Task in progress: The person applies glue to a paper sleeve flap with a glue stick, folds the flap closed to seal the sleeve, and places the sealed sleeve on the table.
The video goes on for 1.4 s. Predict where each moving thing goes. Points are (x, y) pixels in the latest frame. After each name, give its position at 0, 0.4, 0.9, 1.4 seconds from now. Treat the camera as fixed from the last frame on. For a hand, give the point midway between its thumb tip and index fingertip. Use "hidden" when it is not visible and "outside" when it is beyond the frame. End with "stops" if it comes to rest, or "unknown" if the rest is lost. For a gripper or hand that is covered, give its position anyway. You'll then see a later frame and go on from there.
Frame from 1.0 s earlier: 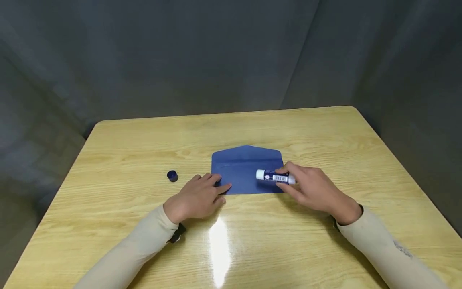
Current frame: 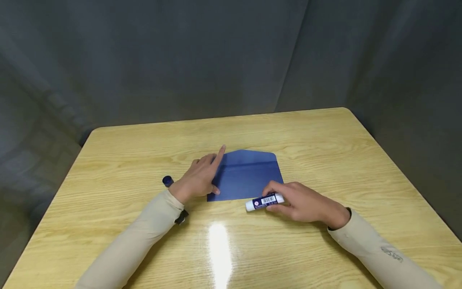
left hand: (226, 170) (226, 175) (227, 183) (232, 182)

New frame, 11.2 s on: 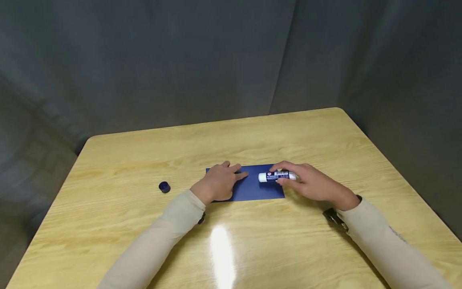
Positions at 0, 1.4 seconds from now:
blue and white glue stick: (278, 177) (277, 189)
left hand: (244, 181) (269, 175)
right hand: (278, 178) (278, 191)

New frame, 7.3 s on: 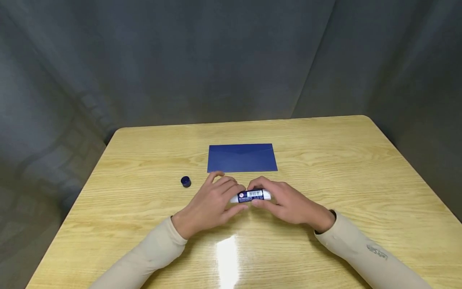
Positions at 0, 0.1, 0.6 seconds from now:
right hand: (253, 199) (254, 200) (268, 196)

